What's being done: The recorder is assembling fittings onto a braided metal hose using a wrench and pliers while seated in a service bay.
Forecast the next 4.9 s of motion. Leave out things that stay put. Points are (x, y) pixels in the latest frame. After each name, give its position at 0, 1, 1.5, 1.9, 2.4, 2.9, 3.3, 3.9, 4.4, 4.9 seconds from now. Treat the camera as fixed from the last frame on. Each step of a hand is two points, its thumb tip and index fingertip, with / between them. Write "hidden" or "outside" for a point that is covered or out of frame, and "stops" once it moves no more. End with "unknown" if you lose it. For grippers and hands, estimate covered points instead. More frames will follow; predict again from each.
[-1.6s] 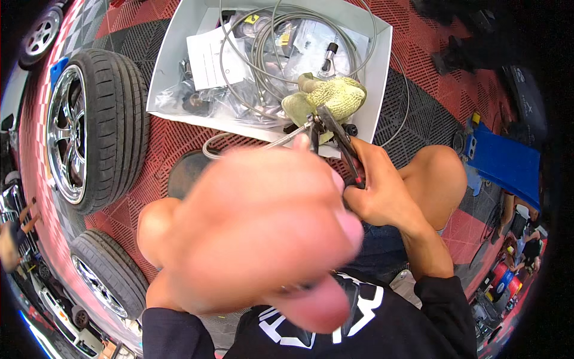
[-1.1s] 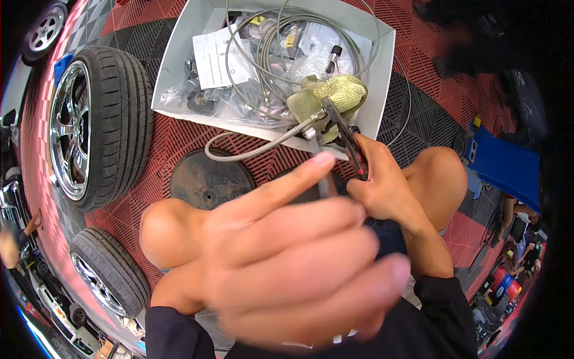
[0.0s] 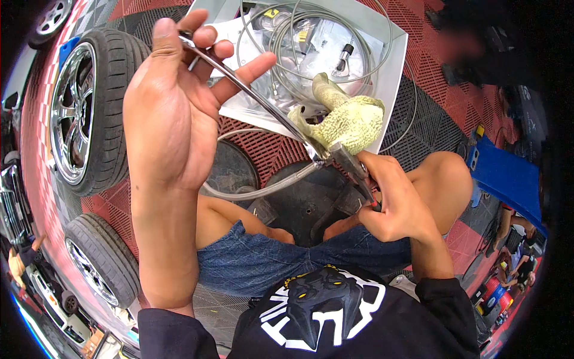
chrome combination wrench: (253, 94) (350, 110) (270, 97) (241, 95) (271, 96) (274, 93) (264, 91) (249, 89) (236, 88) (281, 93)
black and red pliers: (357, 177) (360, 148) (365, 145) (368, 156) (375, 173) (372, 168) (360, 153) (356, 138) (360, 152) (366, 163)
yellow-green rag: (345, 119) (345, 98) (342, 95) (349, 105) (358, 118) (351, 115) (346, 105) (335, 96) (340, 101) (347, 110)
braided metal hose with fitting: (242, 196) (185, 152) (200, 143) (267, 189) (251, 205) (256, 199) (308, 144) (197, 194) (252, 167) (253, 174)
left hand: (163, 27)/(213, 18) (355, 277)/(355, 180) outside/(290, 303) (112, 84)/(134, 65) (188, 18)/(211, 28) (194, 22)/(213, 38) (164, 113)/(237, 99) (385, 316)/(386, 284) (104, 59)/(129, 55) (199, 29)/(215, 36)
right hand: (367, 207)/(365, 176) (363, 183)/(352, 159) (365, 177)/(362, 155) (374, 193)/(368, 168) (377, 209)/(365, 171) (373, 206)/(361, 165) (365, 190)/(358, 167) (363, 179)/(363, 162) (368, 186)/(364, 164) (371, 200)/(358, 160)

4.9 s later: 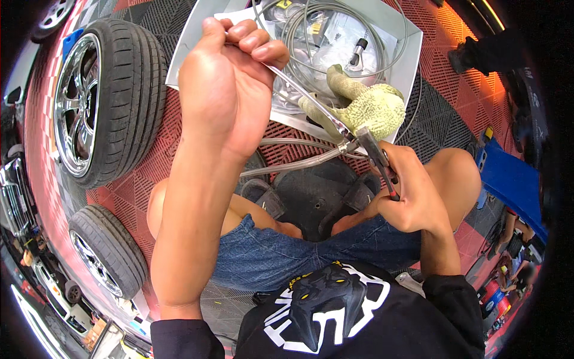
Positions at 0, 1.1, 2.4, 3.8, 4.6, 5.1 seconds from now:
chrome combination wrench: (298, 88) (352, 125) hidden (42, 75) (394, 101) (201, 81)
black and red pliers: (381, 163) (357, 124) (377, 143) (450, 171) (436, 131) (475, 161)
yellow-green rag: (363, 108) (336, 97) (347, 96) (388, 105) (425, 91) (447, 56)
braided metal hose with fitting: (265, 171) (218, 239) (275, 137) (192, 27) (401, 89) (267, 99)
left hand: (209, 18)/(227, 25) (405, 228)/(411, 229) (290, 23)/outside (48, 40)/(37, 50) (368, 93)/(354, 74) (72, 2)/outside
right hand: (385, 201)/(373, 159) (379, 176)/(375, 158) (384, 185)/(381, 163) (437, 203)/(433, 178) (415, 158)/(418, 139) (462, 158)/(469, 153)

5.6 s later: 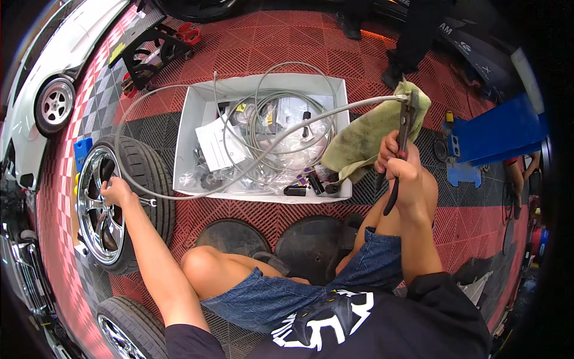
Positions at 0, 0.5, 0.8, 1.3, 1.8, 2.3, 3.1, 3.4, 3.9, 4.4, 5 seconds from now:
chrome combination wrench: (139, 201) (211, 110) (249, 111) (259, 116) (260, 111) (269, 123) (269, 126) (292, 168) (264, 127) (264, 126) (269, 135)
black and red pliers: (403, 139) (348, 147) (336, 158) (329, 170) (330, 171) (326, 176) (333, 170) (345, 171) (335, 158) (328, 170) (327, 172)
yellow-green rag: (372, 133) (317, 128) (300, 139) (312, 140) (300, 147) (301, 147) (302, 150) (333, 118) (307, 145) (304, 148) (303, 149)
braided metal hose with fitting: (193, 196) (243, 179) (268, 158) (239, 181) (236, 183) (258, 175) (170, 170) (179, 174) (258, 151) (249, 167) (249, 172)
left hand: (108, 175)/(107, 180) (160, 93)/(156, 95) (225, 97)/(202, 78) (235, 82)/(230, 70) (247, 75)/(231, 54) (260, 91)/(252, 78) (245, 92)/(226, 78) (316, 154)/(303, 150) (230, 122)/(217, 103) (235, 96)/(226, 85) (255, 100)/(245, 89)
right hand: (390, 160)/(394, 149) (345, 177)/(338, 157) (338, 188)/(336, 171) (334, 197)/(332, 179) (336, 197)/(333, 180) (335, 203)/(326, 181) (342, 199)/(334, 182) (337, 189)/(333, 178) (341, 186)/(340, 174) (337, 196)/(337, 179) (336, 199)/(334, 181)

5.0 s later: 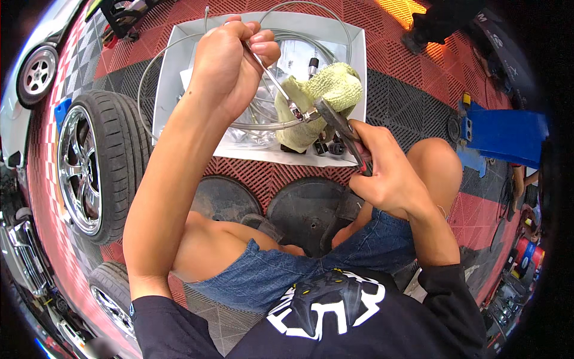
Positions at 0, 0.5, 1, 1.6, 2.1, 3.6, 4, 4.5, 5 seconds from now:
chrome combination wrench: (272, 78) (272, 70) (273, 77) (274, 77) (281, 85) (279, 78) (275, 78) (252, 23) (346, 113)
black and red pliers: (348, 136) (351, 136) (345, 140) (349, 143) (340, 152) (345, 142) (344, 140) (360, 112) (357, 101)
yellow-green rag: (318, 101) (316, 102) (313, 106) (319, 107) (312, 114) (310, 111) (311, 109) (338, 79) (320, 95)
braided metal hose with fitting: (242, 127) (254, 124) (253, 125) (256, 124) (263, 137) (256, 131) (262, 130) (186, 141) (236, 128)
left hand: (256, 31)/(243, 18) (242, 12)/(225, 2) (246, 16)/(233, 4) (247, 23)/(235, 12) (267, 20)/(255, 5) (259, 28)/(247, 12) (244, 17)/(227, 9) (310, 12)/outside (374, 212)/(378, 209)
right hand: (356, 175)/(355, 150) (359, 175)/(356, 151) (358, 179)/(355, 156) (363, 174)/(367, 154) (359, 178)/(363, 159) (363, 176)/(362, 152) (359, 172)/(359, 152) (361, 151)/(363, 139) (356, 148)/(352, 134)

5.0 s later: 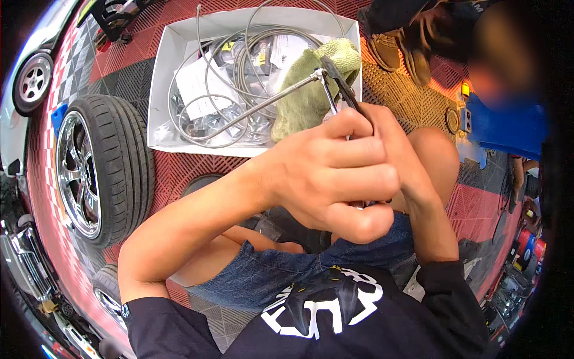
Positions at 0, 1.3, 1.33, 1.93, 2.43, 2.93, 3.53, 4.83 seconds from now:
chrome combination wrench: (334, 108) (249, 65) (250, 69) (254, 79) (198, 131) (205, 103) (244, 67) (276, 102)
black and red pliers: (348, 94) (340, 134) (338, 136) (331, 139) (343, 122) (364, 117) (345, 137) (339, 152)
yellow-green rag: (309, 90) (304, 99) (303, 100) (298, 104) (319, 86) (323, 98) (309, 103) (309, 109)
braided metal hose with fitting: (224, 127) (233, 146) (232, 149) (239, 150) (244, 129) (249, 109) (245, 137) (255, 152)
left hand: (367, 211)/(369, 209) (221, 20)/(210, 20) (225, 23)/(215, 22) (228, 33)/(218, 28) (261, 71)/(191, 56) (37, 137)/(28, 102) (208, 24)/(194, 18) (267, 52)/(256, 41)
right hand: (349, 143)/(344, 129) (352, 178)/(337, 147) (352, 179)/(336, 147) (347, 181)/(343, 156) (350, 165)/(352, 150) (364, 157)/(370, 144) (361, 179)/(363, 157) (358, 184)/(355, 155)

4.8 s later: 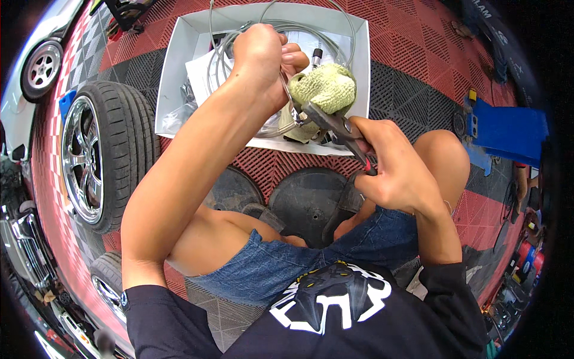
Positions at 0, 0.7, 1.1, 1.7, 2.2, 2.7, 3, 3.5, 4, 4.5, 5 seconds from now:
chrome combination wrench: (287, 90) (303, 98) (288, 76) (357, 113) (299, 44) (147, 56) (97, 76) (160, 45) (139, 54) (248, 41) (184, 53)
black and red pliers: (348, 139) (353, 140) (355, 126) (371, 100) (399, 98) (498, 116) (465, 99) (427, 98) (423, 97) (412, 102) (359, 124)
yellow-green rag: (320, 96) (326, 99) (317, 97) (329, 86) (360, 73) (450, 71) (430, 70) (380, 58) (389, 63) (380, 67) (344, 86)
braided metal hose with fitting: (265, 135) (278, 139) (283, 117) (222, 101) (300, 63) outside (258, 17) (321, 35) (305, 40) (313, 40) (223, 107)
left hand: (281, 41)/(271, 31) (289, 42)/(280, 29) (239, 1)/outside (382, 214)/(390, 220) (335, 66)/(328, 38) (136, 11)/outside (178, 45)/(185, 33) (306, 44)/(291, 30) (292, 49)/(272, 40) (294, 20)/(273, 22) unknown
right hand: (366, 172)/(364, 143) (370, 174)/(372, 147) (368, 168)/(362, 144) (366, 143)/(359, 128) (396, 137)/(401, 126) (472, 142)/(478, 116) (448, 127)/(447, 102) (414, 138)/(421, 117) (410, 135)/(415, 119) (398, 137)/(399, 119) (365, 162)/(362, 134)

